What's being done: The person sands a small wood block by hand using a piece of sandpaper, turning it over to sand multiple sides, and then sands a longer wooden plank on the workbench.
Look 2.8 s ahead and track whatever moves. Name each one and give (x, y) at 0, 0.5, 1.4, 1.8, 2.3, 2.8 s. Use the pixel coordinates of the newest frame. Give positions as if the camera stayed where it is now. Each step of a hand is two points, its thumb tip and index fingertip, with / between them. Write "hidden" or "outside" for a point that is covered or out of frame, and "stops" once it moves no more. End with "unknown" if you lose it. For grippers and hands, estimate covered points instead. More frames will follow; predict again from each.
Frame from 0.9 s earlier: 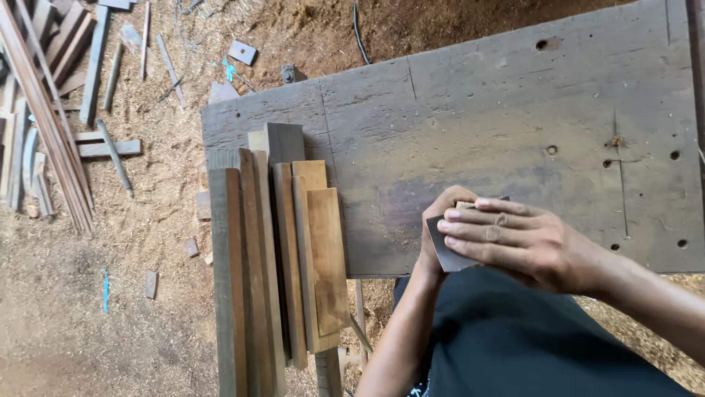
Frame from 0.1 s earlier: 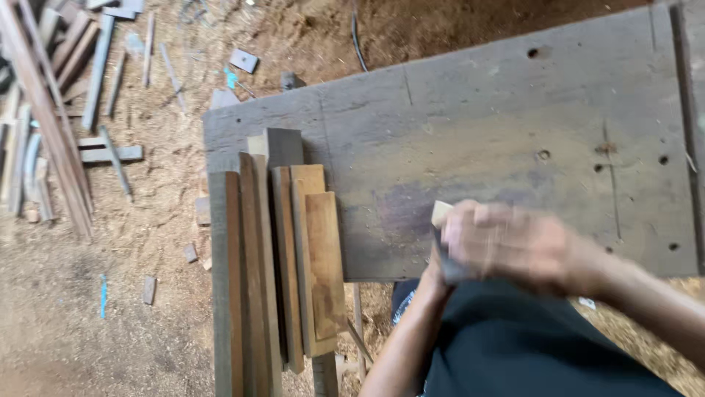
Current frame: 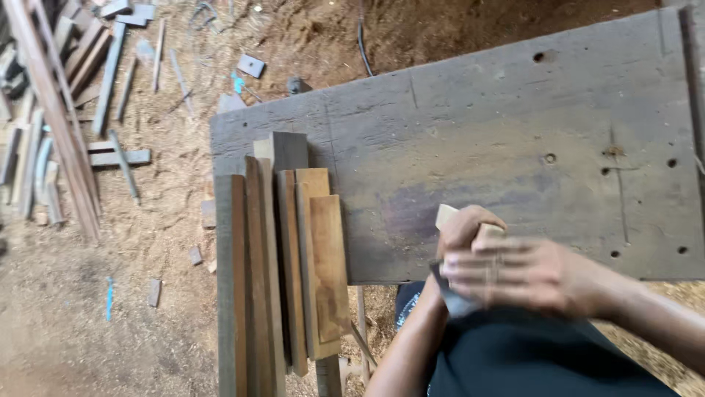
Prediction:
small light wood block: (471, 227) (475, 228) (467, 245) (467, 220) (451, 223) (454, 236)
dark gray sandpaper piece: (458, 291) (463, 295) (465, 219) (463, 272) (452, 253) (454, 224)
left hand: (495, 238)/(498, 228) (498, 236)/(498, 225) (491, 237)/(490, 222) (499, 232)/(501, 221) (492, 235)/(483, 222) (485, 224)/(486, 219)
right hand: (491, 275)/(457, 264) (496, 270)/(459, 253) (500, 232)/(475, 211) (498, 272)/(466, 252) (484, 259)/(451, 251) (481, 242)/(454, 230)

